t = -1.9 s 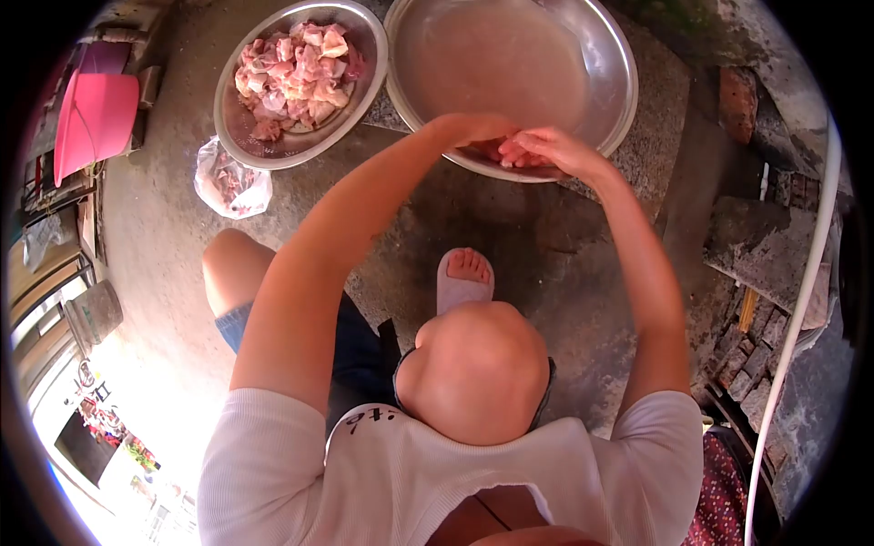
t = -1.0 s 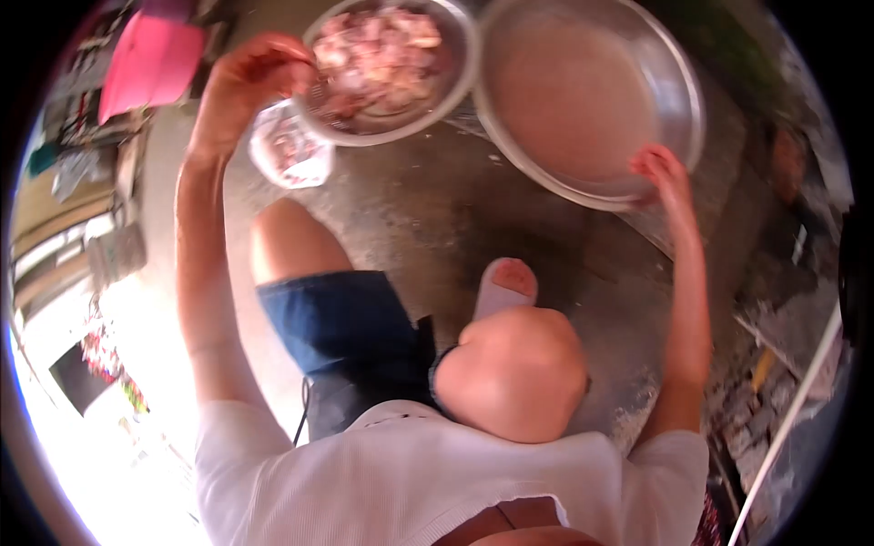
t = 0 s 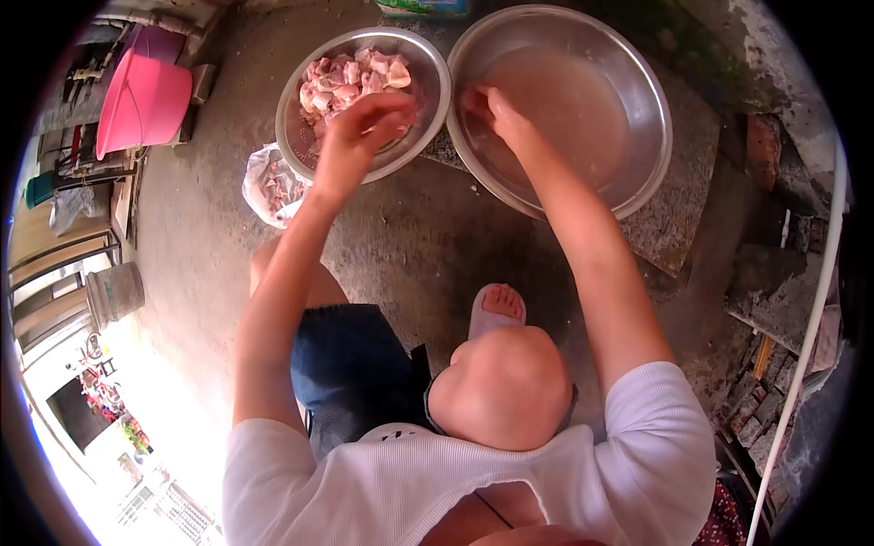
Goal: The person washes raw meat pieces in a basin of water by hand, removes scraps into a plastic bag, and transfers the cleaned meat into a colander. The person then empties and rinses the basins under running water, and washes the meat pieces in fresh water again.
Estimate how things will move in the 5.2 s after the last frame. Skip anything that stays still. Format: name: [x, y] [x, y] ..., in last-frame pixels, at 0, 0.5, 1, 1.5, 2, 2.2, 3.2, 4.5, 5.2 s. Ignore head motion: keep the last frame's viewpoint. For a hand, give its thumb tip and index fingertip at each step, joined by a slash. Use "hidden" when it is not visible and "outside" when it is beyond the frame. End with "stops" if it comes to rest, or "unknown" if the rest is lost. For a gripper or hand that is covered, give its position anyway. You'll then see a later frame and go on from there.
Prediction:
large steel basin: [559, 112] [559, 112] [559, 112] [559, 112] [559, 112] [559, 112] [565, 130] [627, 91] [609, 97]
left hand: [395, 114]/[403, 99] [470, 121]/[472, 107] [273, 126]/[281, 122] [243, 149]/[240, 150] [455, 178]/[462, 179] [477, 175]/[483, 178] [507, 175]/[508, 178] [660, 18]/[656, 15] [650, 40]/[639, 13]
right hand: [478, 85]/[465, 85] [541, 96]/[502, 93] [603, 124]/[573, 115] [625, 129]/[614, 127] [626, 133]/[621, 129] [608, 123]/[608, 119] [541, 213]/[530, 207] [673, 271]/[677, 257] [630, 115]/[630, 114]

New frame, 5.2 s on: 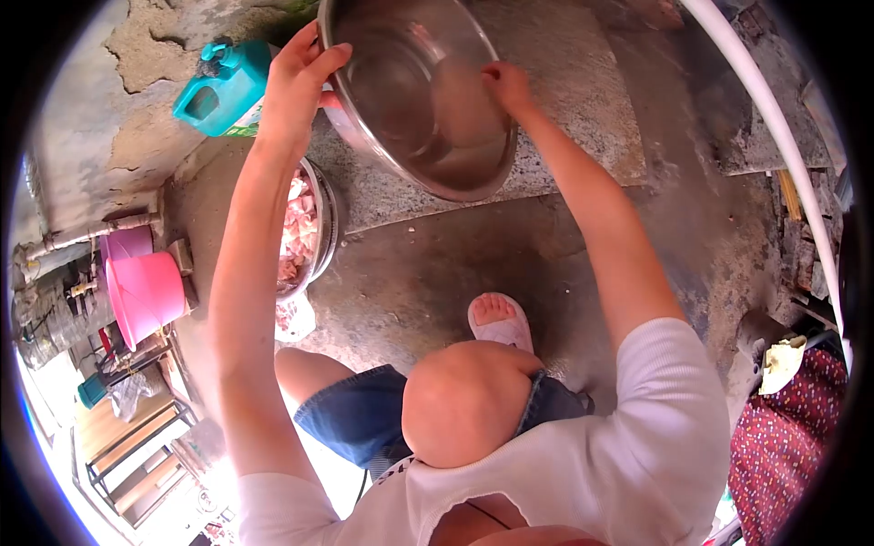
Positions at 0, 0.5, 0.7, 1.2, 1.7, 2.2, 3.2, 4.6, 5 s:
large steel basin: [417, 93] [435, 99] [476, 112] [566, 103] [457, 108] [471, 134] [471, 134] [482, 128] [467, 123]
left hand: [348, 46]/[343, 23] [380, 46]/[375, 21] [439, 57]/[432, 27] [668, 123]/[634, 92] [344, 103]/[339, 87] [398, 205]/[420, 182] [271, 272]/[264, 266] [264, 271]/[268, 275] [265, 275]/[269, 276]
right hand: [485, 74]/[488, 72] [460, 147]/[466, 147] [476, 169]/[477, 175] [503, 161]/[498, 166] [608, 154]/[568, 146] [427, 179]/[384, 172] [284, 265]/[277, 251] [568, 174]/[584, 160] [530, 113]/[542, 78]

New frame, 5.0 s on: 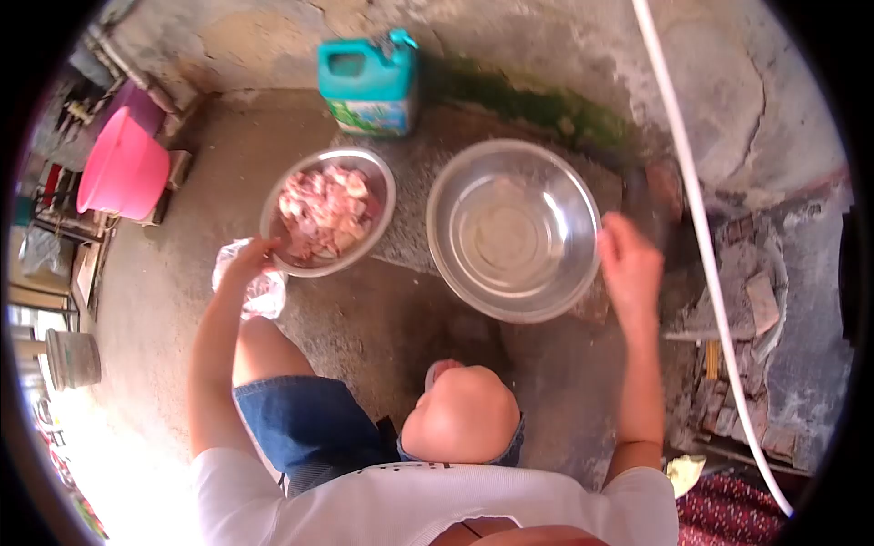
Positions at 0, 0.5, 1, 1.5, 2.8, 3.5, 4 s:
steel colander: [328, 212] [309, 206] [457, 232] [539, 288] [568, 297] [577, 356] [562, 339]
small steel basin: [346, 246] [346, 246] [346, 246] [346, 246] [398, 139] [301, 182] [257, 136]
pile of raw meat pieces: [325, 212] [304, 206] [448, 223] [543, 260] [503, 223] stops
left hand: [278, 241]/[278, 243] [258, 241]/[256, 237] [385, 235]/[388, 228] [474, 255]/[481, 270] [326, 179]/[334, 178] [249, 174]/[249, 177] [273, 95]/[270, 94]

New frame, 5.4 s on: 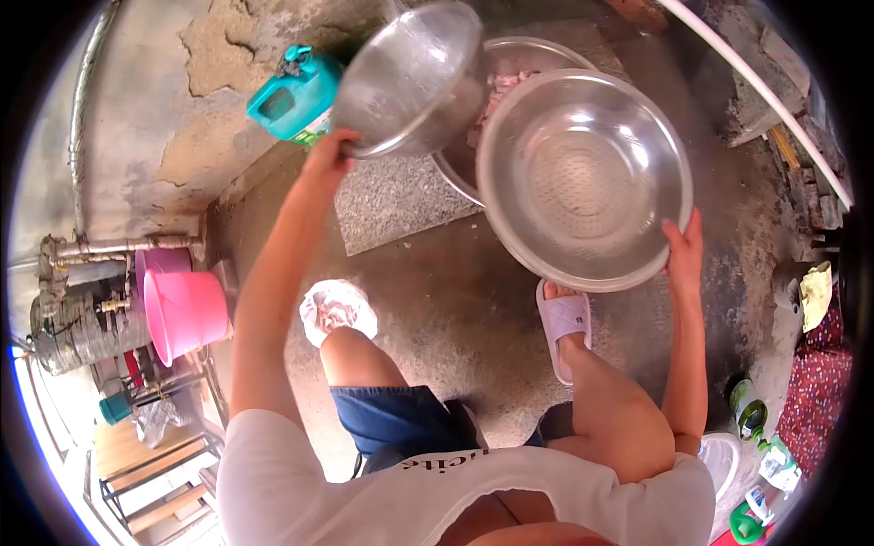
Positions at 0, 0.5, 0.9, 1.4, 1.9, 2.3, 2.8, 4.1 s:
large steel basin: [505, 96] [505, 96] [505, 96] [505, 96] [505, 96] [505, 96] [504, 131] [500, 131]
steel colander: [584, 180] [388, 170] [393, 184] [477, 194] [763, 220] [400, 175] [342, 205] hidden
small steel basin: [408, 82] [278, 169] [291, 197] [308, 199] [375, 165] hidden hidden hidden
left hand: [351, 131]/[344, 134] [242, 197]/[243, 194] [243, 242]/[233, 238] [282, 244]/[289, 244] [358, 217]/[369, 214] [358, 217]/[374, 209] [298, 250]/[319, 242] [397, 476]/[403, 470]
right hand: [666, 219]/[676, 198] [418, 157]/[431, 135] [411, 162]/[422, 137] [547, 190]/[555, 165] [714, 254]/[711, 256] [462, 169]/[473, 148] [496, 206]/[484, 188] outside

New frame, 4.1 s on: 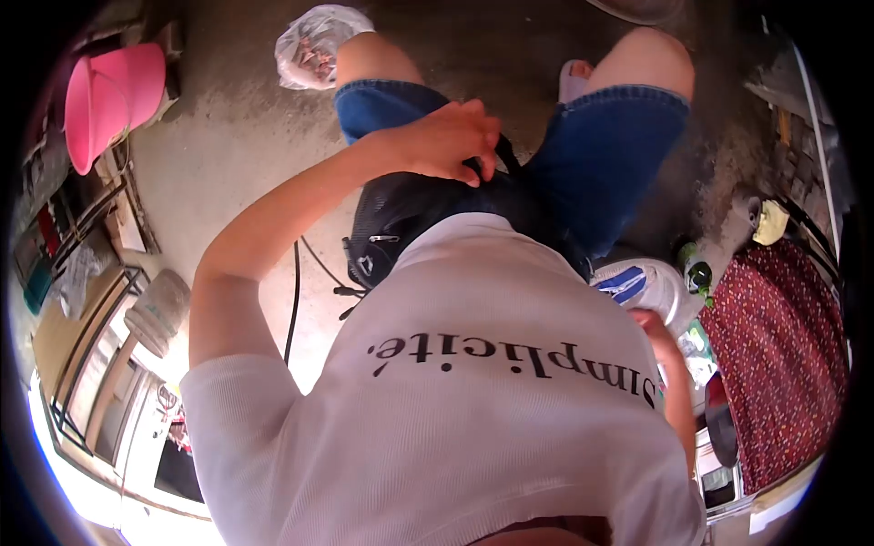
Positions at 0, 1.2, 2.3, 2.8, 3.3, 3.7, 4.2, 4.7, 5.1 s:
left hand: [470, 184]/[481, 176] [384, 203]/[385, 181] [349, 342]/[343, 341] [376, 197]/[377, 203] outside outside outside outside outside
right hand: [626, 324]/[622, 317] [582, 321]/[582, 306] [602, 283]/[603, 265] [707, 117]/[699, 117] outside outside outside unknown

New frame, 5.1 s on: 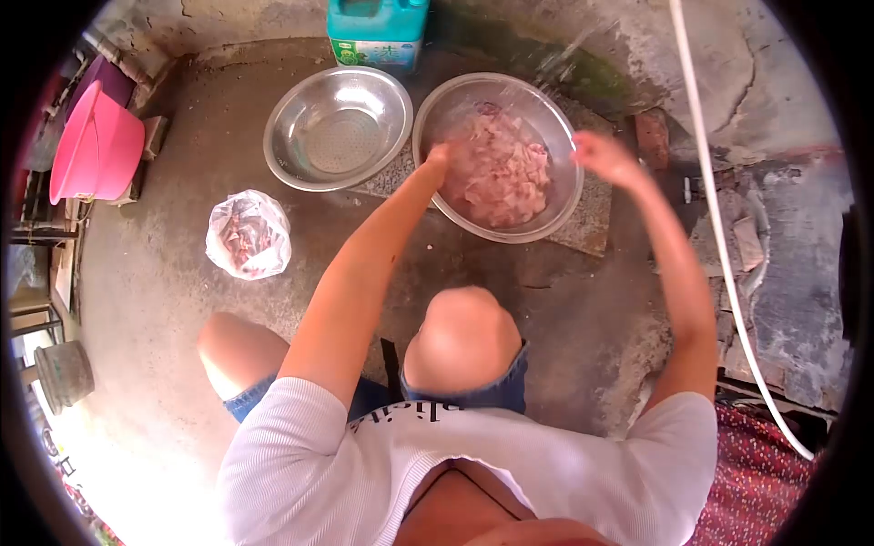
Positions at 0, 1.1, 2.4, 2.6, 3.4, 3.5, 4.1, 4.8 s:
left hand: [455, 141]/[457, 146] [489, 95]/[488, 107] [513, 34]/[525, 37] [503, 139]/[511, 132] [423, 144]/[462, 81] [423, 159]/[459, 98] [458, 170]/[485, 117] [483, 178]/[501, 136]
right hand: [572, 151]/[577, 136] [727, 20]/[724, 21] [694, 166]/[689, 146] [591, 186]/[583, 167] [771, 280]/[784, 253] [762, 275]/[773, 246] [765, 281]/[782, 258] [757, 283]/[776, 267]

